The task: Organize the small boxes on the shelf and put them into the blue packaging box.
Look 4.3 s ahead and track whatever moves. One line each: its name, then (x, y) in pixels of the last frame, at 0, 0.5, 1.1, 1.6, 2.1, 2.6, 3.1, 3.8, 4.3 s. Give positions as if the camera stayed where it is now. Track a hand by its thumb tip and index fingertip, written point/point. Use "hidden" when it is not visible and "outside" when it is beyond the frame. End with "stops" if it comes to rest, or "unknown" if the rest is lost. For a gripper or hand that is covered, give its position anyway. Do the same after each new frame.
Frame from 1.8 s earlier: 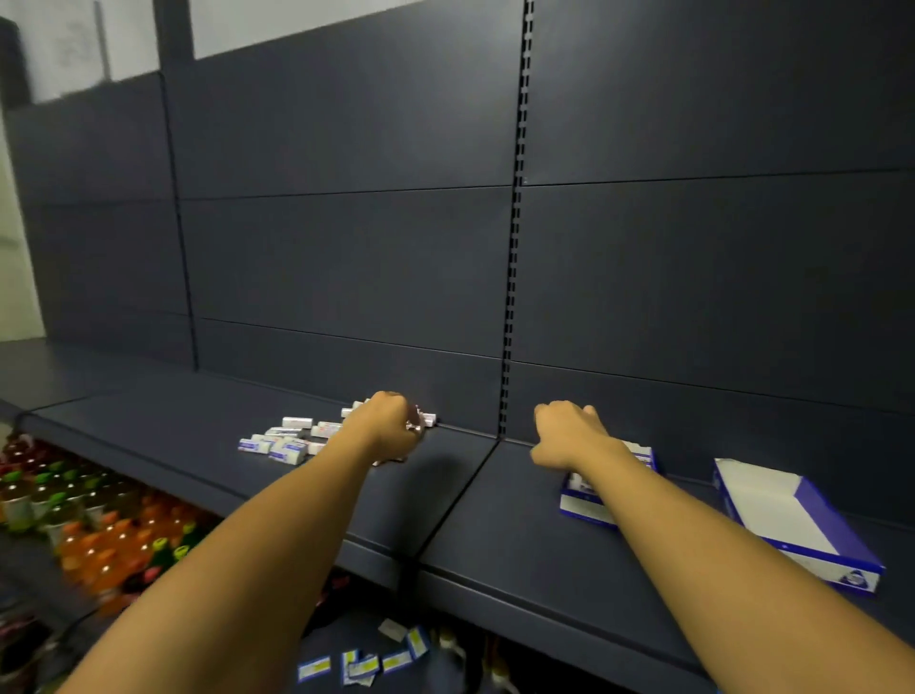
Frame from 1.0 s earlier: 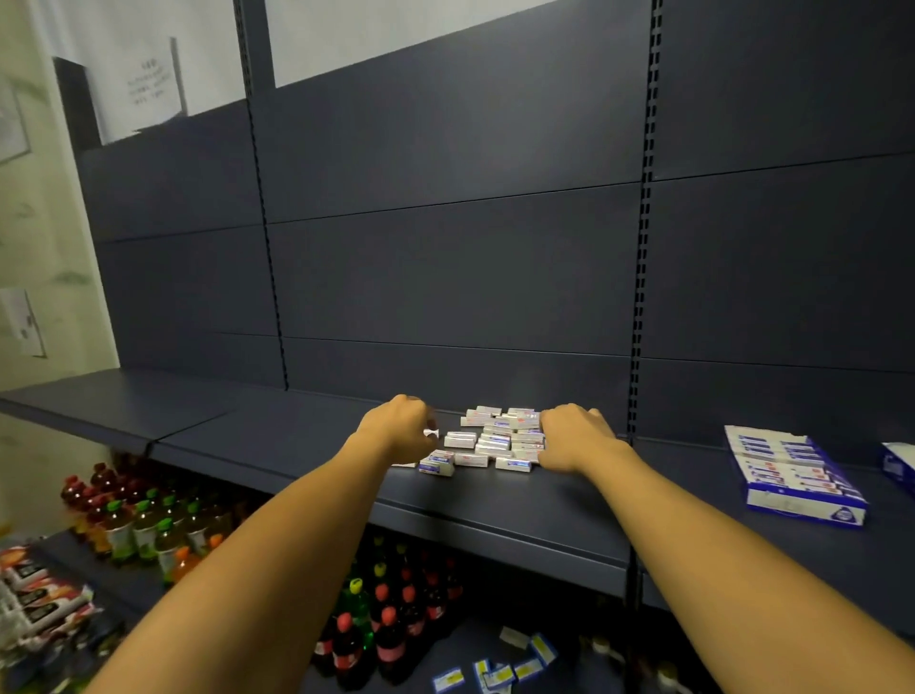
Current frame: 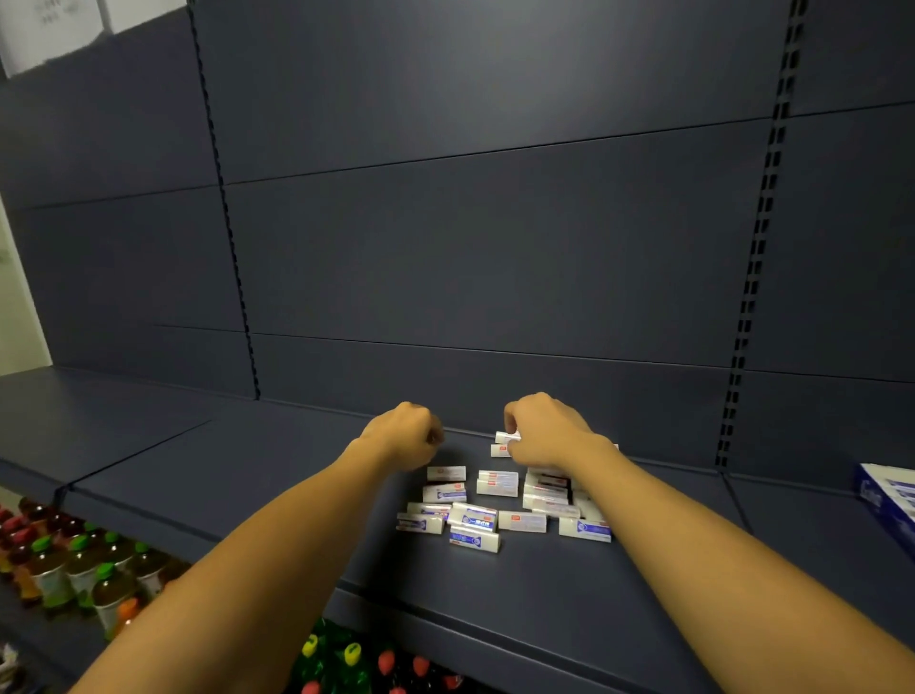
small white eraser box with blue label: (446, 474) (448, 475) (452, 432) (442, 428) (477, 413) (553, 422) (662, 454) (911, 555) outside
small white eraser box with blue label: (497, 477) (497, 477) (497, 477) (490, 458) (537, 437) (637, 448) (793, 505) outside outside
left hand: (431, 438)/(439, 434) (457, 462)/(453, 465) (449, 436)/(451, 426) (440, 436)/(442, 425) (476, 421)/(474, 410) (555, 426)/(553, 417) (659, 463)/(656, 444) (901, 569)/(883, 539) outside
right hand: (517, 444)/(512, 432) (513, 454)/(504, 450) (502, 474)/(501, 463) (496, 457)/(497, 451) (551, 437)/(547, 428) (651, 453)/(645, 447) (817, 516)/(809, 506) outside outside

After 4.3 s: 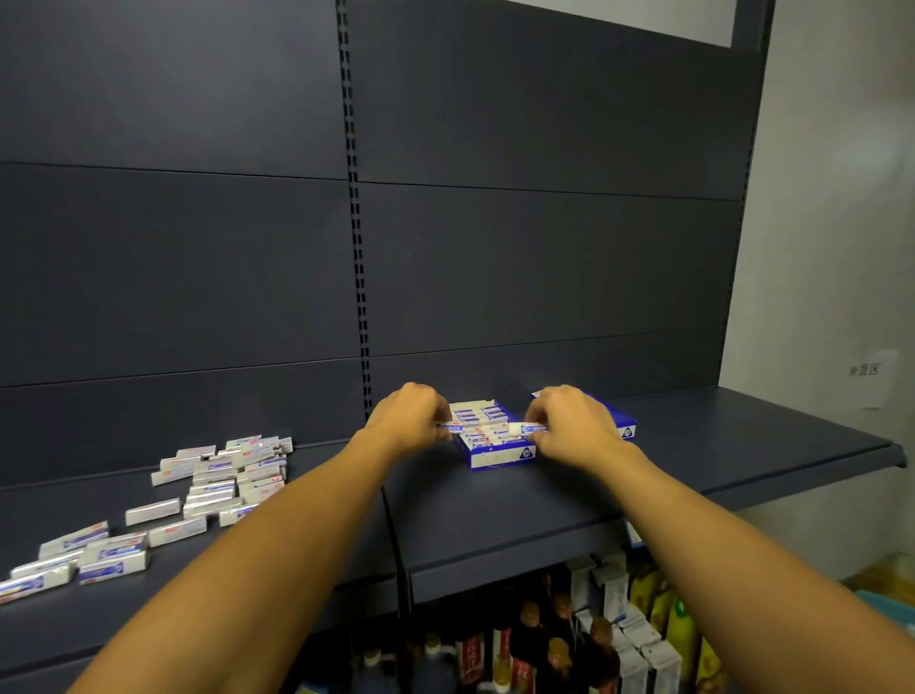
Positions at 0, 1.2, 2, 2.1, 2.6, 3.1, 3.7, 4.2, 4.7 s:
small white eraser box with blue label: (449, 428) (469, 414) (472, 420) (473, 420) (473, 420) (472, 421) (472, 421) (472, 421) hidden
small white eraser box with blue label: (525, 428) (495, 410) (496, 413) (497, 412) (496, 413) (495, 420) (494, 420) hidden hidden
left hand: (449, 432)/(445, 418) (467, 419)/(460, 409) (473, 428)/(467, 416) (472, 428)/(467, 416) (474, 425)/(468, 414) (450, 403)/(453, 396) (429, 418)/(429, 405) (418, 418)/(417, 417) (346, 440)/(340, 441)
right hand: (528, 436)/(527, 419) (495, 416)/(491, 404) (494, 420)/(495, 407) (494, 419)/(495, 405) (495, 416)/(492, 402) (493, 424)/(491, 410) (493, 428)/(497, 418) (480, 406)/(479, 403) (408, 439)/(399, 429)

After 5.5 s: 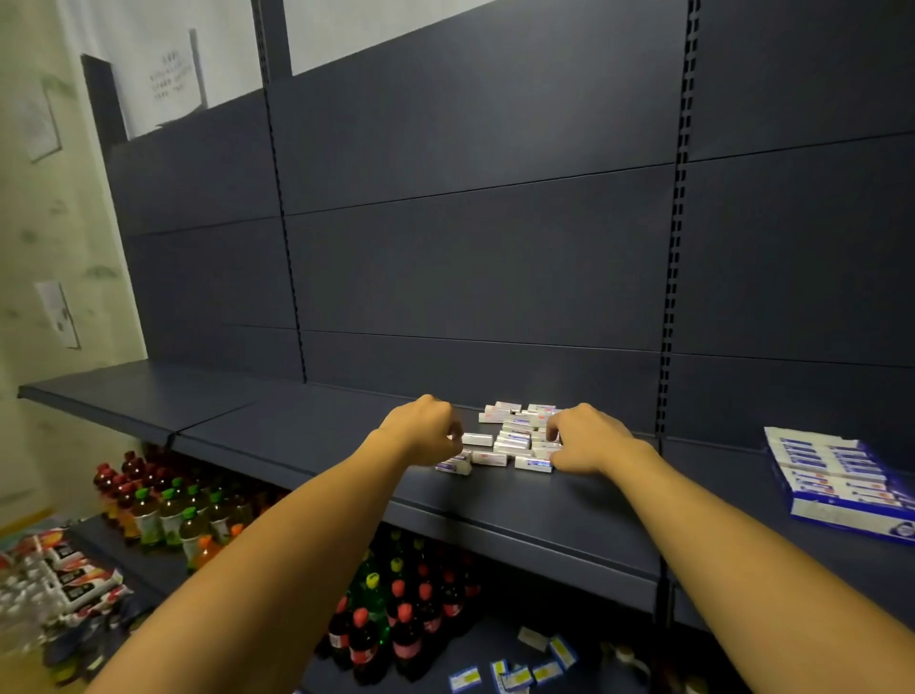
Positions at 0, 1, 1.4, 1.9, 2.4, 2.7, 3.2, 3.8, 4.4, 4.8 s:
small white eraser box with blue label: (441, 440) (441, 440) (441, 436) (442, 432) (430, 406) (426, 401) (461, 391) (538, 411) (629, 435) (687, 446)
small white eraser box with blue label: (478, 439) (478, 439) (478, 439) (475, 442) (475, 439) (468, 419) (501, 399) (584, 431) (735, 471) (813, 492)
left hand: (457, 438)/(458, 433) (435, 434)/(440, 434) (431, 431)/(438, 431) (434, 433)/(441, 428) (422, 407)/(424, 404) (418, 402)/(422, 399) (454, 396)/(457, 392) (531, 415)/(535, 408) (620, 441)/(624, 431) (676, 449)/(680, 441)
right hand: (560, 455)/(551, 442) (496, 420)/(485, 410) (493, 419)/(483, 411) (474, 431)/(476, 431) (478, 436)/(480, 436) (469, 421)/(473, 416) (501, 404)/(501, 398) (578, 436)/(581, 430) (734, 481)/(736, 472) (807, 504)/(812, 480)

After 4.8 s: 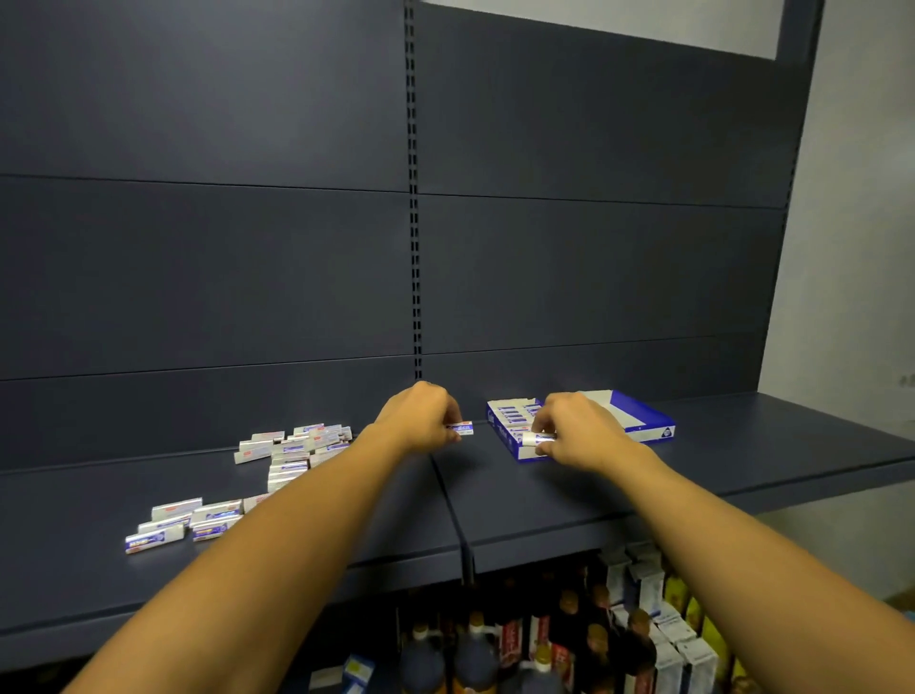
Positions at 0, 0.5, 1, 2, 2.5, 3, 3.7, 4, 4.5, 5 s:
small white eraser box with blue label: (460, 428) (511, 411) (512, 399) (520, 416) (520, 422) (521, 424) (521, 426) (521, 427) (520, 424) hidden
small white eraser box with blue label: (538, 438) (578, 420) (564, 395) (543, 407) (542, 411) (543, 417) (542, 424) (543, 425) (546, 421) hidden
left hand: (455, 433)/(455, 426) (510, 417)/(504, 406) (510, 404)/(506, 395) (523, 418)/(517, 408) (521, 426)/(518, 411) (521, 421)/(519, 414) (521, 424)/(517, 414) (522, 424)/(517, 415) (498, 408)/(496, 402) (417, 416)/(415, 413)
right hand: (537, 447)/(536, 430) (577, 422)/(573, 413) (562, 401)/(561, 392) (537, 412)/(537, 402) (536, 416)/(535, 403) (538, 421)/(535, 408) (536, 431)/(533, 418) (536, 433)/(537, 418) (536, 403)/(535, 395) (521, 406)/(519, 397)

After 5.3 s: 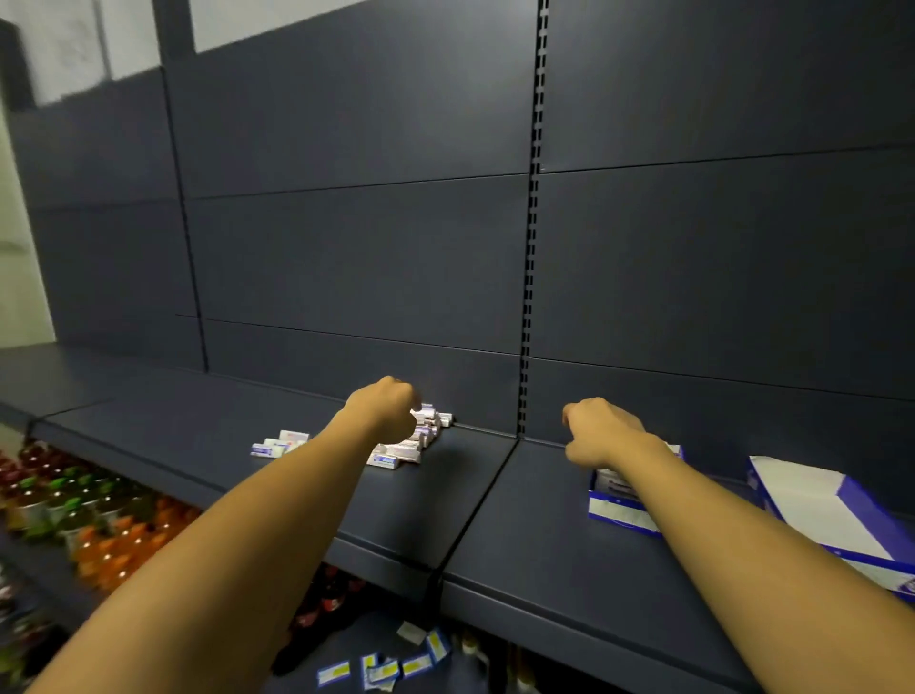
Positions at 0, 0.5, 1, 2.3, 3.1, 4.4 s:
small white eraser box with blue label: (366, 413) (366, 413) (366, 413) (364, 415) (321, 395) (362, 383)
small white eraser box with blue label: (388, 403) (388, 403) (388, 403) (388, 403) (375, 408) (414, 401)
left hand: (403, 416)/(417, 404) (304, 414)/(316, 409) (253, 416)/(269, 409) (359, 412)/(364, 408) (313, 398)/(319, 393) (356, 384)/(363, 382)
right hand: (582, 444)/(573, 429) (469, 438)/(464, 431) (383, 434)/(384, 426) (405, 384)/(404, 379) (371, 405)/(370, 404) (395, 404)/(398, 399)

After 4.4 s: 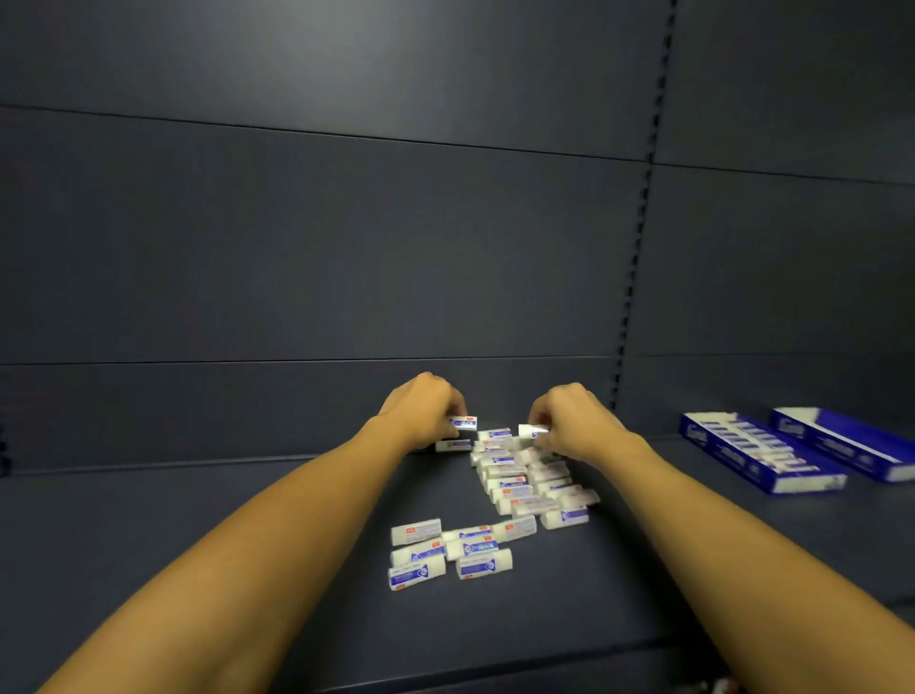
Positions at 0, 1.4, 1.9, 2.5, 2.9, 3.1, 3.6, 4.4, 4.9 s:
small white eraser box with blue label: (462, 424) (756, 467) (782, 436) (768, 419) (769, 431) (768, 436) (765, 447) (769, 456) (764, 458)
small white eraser box with blue label: (533, 431) (839, 488) (855, 460) (809, 419) (784, 434) (783, 431) (774, 436) (779, 440) (774, 456)
left hand: (455, 427)/(459, 421) (732, 468)/(729, 461) (772, 439)/(756, 425) (760, 421)/(751, 414) (763, 434)/(751, 424) (767, 442)/(749, 426) (765, 451)/(747, 434) (767, 458)/(750, 445) (759, 458)/(745, 446)
right hand: (541, 441)/(538, 433) (883, 496)/(869, 481) (874, 464)/(867, 449) (819, 423)/(815, 413) (792, 444)/(784, 430) (788, 441)/(787, 427) (779, 441)/(778, 426) (787, 446)/(778, 428) (784, 460)/(769, 438)

